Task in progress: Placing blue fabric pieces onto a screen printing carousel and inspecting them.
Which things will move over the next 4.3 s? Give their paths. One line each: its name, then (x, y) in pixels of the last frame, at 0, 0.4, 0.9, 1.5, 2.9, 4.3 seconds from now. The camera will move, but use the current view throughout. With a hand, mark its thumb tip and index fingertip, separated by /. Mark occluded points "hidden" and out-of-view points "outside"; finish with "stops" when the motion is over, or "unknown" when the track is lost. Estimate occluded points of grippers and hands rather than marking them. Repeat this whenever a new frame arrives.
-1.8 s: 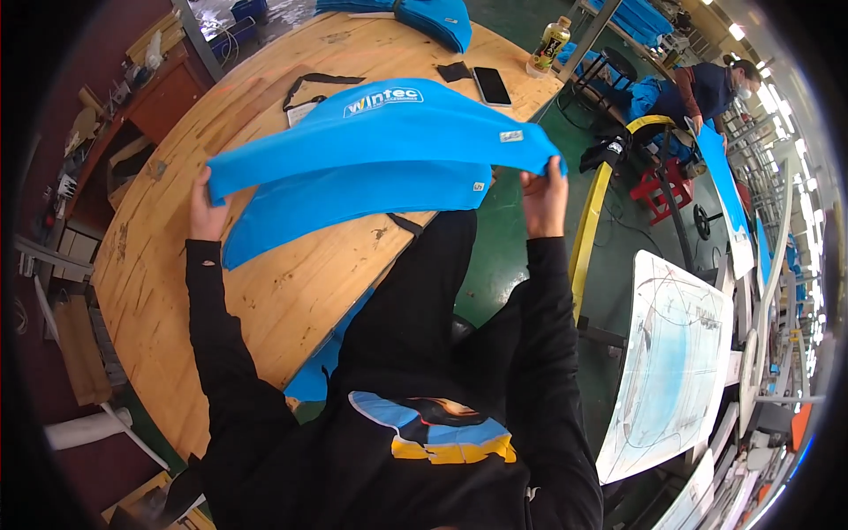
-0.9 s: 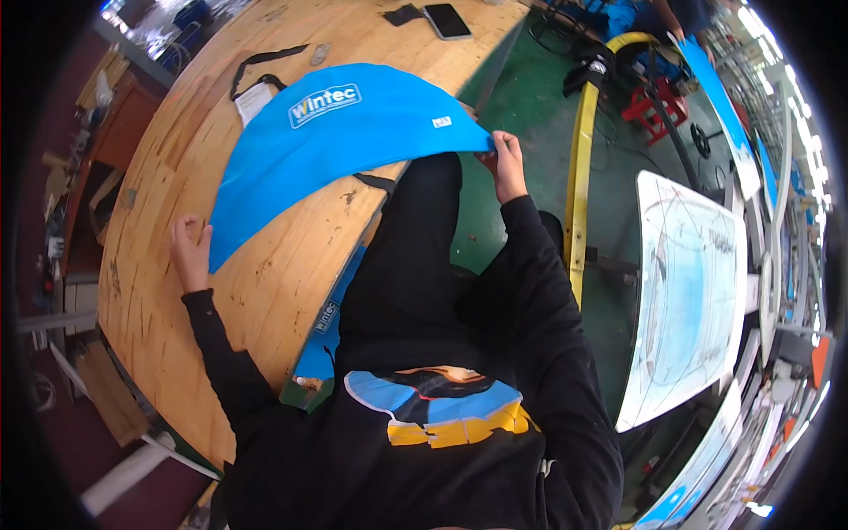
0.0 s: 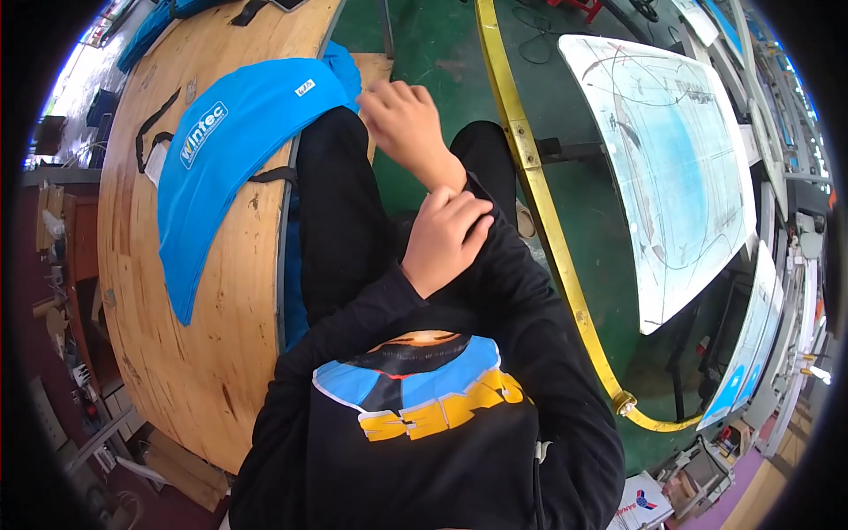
blue Wintec fabric piece: (729, 386) (729, 386) (729, 386) (729, 386) (729, 386) (675, 171)
left hand: (485, 221)/(483, 208) (455, 281)/(454, 225) (438, 274)/(444, 240) (461, 298)/(444, 241) (415, 204)/(405, 207) (593, 58)/(596, 51)
right hand: (376, 102)/(374, 96) (298, 191)/(298, 184) (304, 254)/(308, 250) (292, 277)/(308, 276) (364, 171)/(363, 164) (656, 302)/(666, 304)

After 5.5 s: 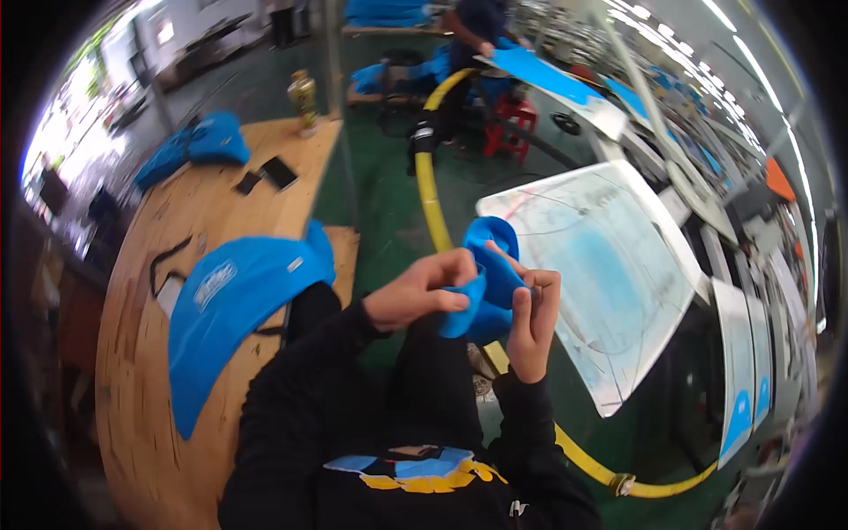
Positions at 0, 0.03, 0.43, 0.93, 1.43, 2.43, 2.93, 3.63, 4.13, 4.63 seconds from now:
blue Wintec fabric piece: (485, 285) (460, 298) (267, 384) (181, 298) (219, 311) (223, 308) (224, 315) (231, 302) stops
left hand: (472, 306)/(459, 283) (439, 308)/(432, 282) (169, 398)/(168, 368) (117, 394)/(111, 380) (164, 400)/(166, 396) (176, 409)/(174, 404) (180, 410)/(176, 405) (189, 395)/(169, 384) (185, 391)/(172, 385) (229, 312)/(214, 294)
right hand: (532, 283)/(532, 288) (521, 284)/(521, 287) (438, 257)/(433, 258) (326, 186)/(317, 189) (337, 234)/(334, 239) (250, 245)/(251, 238) (235, 252)/(233, 245) (210, 334)/(196, 306) (305, 261)/(298, 239) (441, 290)/(434, 279)

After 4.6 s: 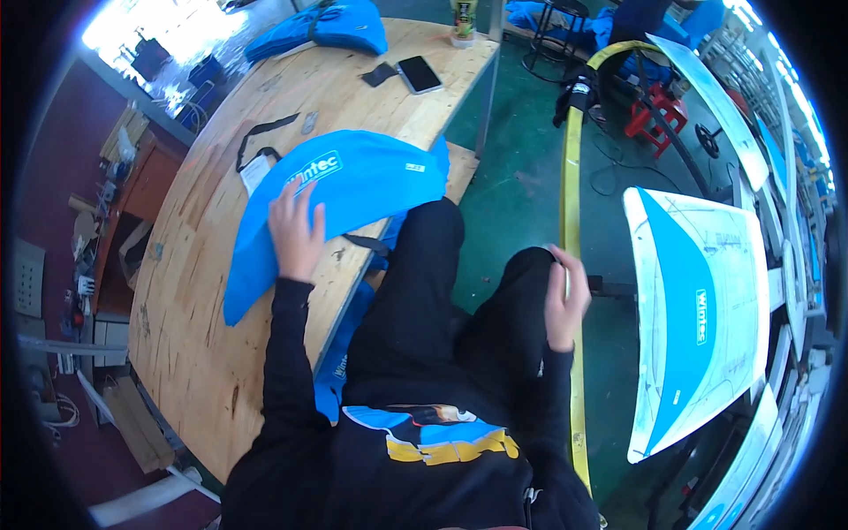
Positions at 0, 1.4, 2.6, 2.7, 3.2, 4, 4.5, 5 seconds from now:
blue Wintec fabric piece: (682, 311) (681, 309) (685, 310) (686, 308) (689, 253) (565, 104) (626, 175) (308, 146)
left hand: (320, 208)/(309, 185) (399, 149)/(399, 147) (393, 155)/(394, 150) (388, 155)/(388, 150) (425, 173)/(428, 152) (419, 203)/(401, 175) (419, 290)/(418, 278) (181, 237)/(180, 230)
right hand: (560, 266)/(558, 252) (667, 424)/(670, 428) (694, 414)/(691, 415) (708, 389)/(705, 389) (744, 276)/(740, 274) (727, 117)/(690, 69) (820, 229)/(804, 145) (491, 22)/(466, 23)

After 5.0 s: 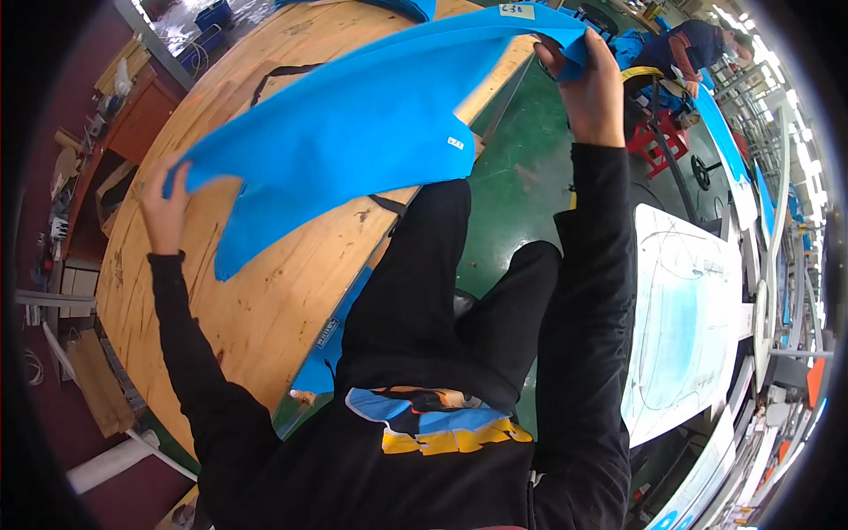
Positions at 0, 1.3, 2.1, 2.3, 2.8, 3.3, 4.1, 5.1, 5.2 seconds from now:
blue Wintec fabric piece: (364, 93) (358, 151) (353, 146) stops
blue Wintec fabric piece: (665, 521) (665, 521) (665, 521) (665, 521) (665, 521) (665, 521) (658, 330) (533, 298) (472, 324)
left hand: (190, 168)/(189, 159) (223, 256)/(229, 247) (321, 205)/(333, 189) (433, 178)/(440, 140) (468, 176)/(469, 149) (646, 300)/(667, 282) (657, 247)/(662, 241) (509, 230)/(517, 205) (375, 218)/(385, 195)
right hand: (595, 35)/(570, 27) (508, 155)/(504, 155) (507, 222)/(507, 221) (505, 225)/(503, 223) (559, 305)/(553, 298) (647, 452)/(648, 450) (627, 435)/(628, 442) (653, 348)/(663, 328) (658, 331)/(664, 313)

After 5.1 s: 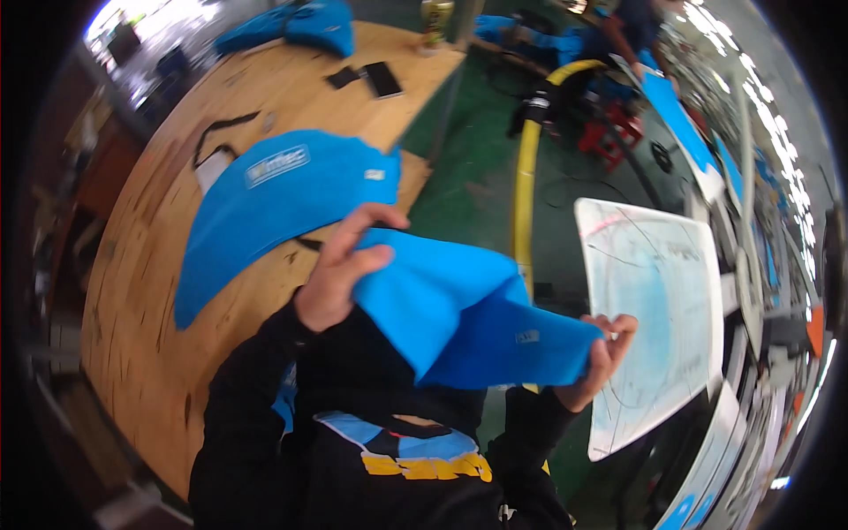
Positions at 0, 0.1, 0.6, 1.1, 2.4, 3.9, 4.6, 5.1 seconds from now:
blue Wintec fabric piece: (466, 315) (394, 349) (159, 201) (244, 210) (257, 210) (260, 211) (268, 202) (268, 202)
left hand: (384, 255)/(395, 227) (269, 264)/(280, 241) (105, 268)/(104, 251) (167, 291)/(165, 281) (168, 314)/(170, 310) (170, 317)/(174, 314) (133, 322)/(134, 314) (513, 207)/(520, 205)
right hand: (592, 349)/(602, 324) (597, 328)/(604, 307) (457, 100)/(457, 86) (415, 170)/(414, 164) (426, 239)/(422, 239) (445, 253)/(441, 254) (446, 245)/(441, 244) (638, 366)/(635, 359)

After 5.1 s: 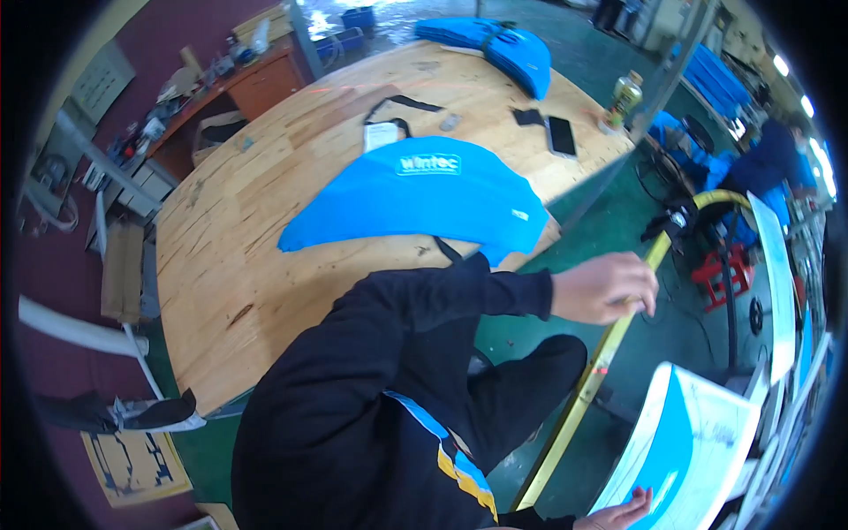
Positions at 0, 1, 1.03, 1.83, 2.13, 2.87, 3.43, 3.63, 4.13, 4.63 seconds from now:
blue Wintec fabric piece: (666, 457) (667, 452) (667, 450) (650, 370) (483, 353) (415, 157) (419, 184) (425, 186) (450, 186) (450, 186)
left hand: (634, 306)/(639, 307) (682, 363)/(686, 349) (684, 361)/(687, 347) (647, 333)/(656, 322) (368, 256)/(391, 253) (269, 183)/(280, 175) (286, 215)/(288, 214) (285, 218)/(284, 216) (306, 219)/(296, 195) (406, 240)/(407, 203)
right hand: (647, 492)/(648, 486) outside outside (672, 411)/(671, 409) (614, 400)/(614, 373) (572, 199)/(563, 194) (554, 229)/(548, 227) (557, 234)/(553, 232) (550, 319)/(547, 319) (537, 319)/(536, 318)

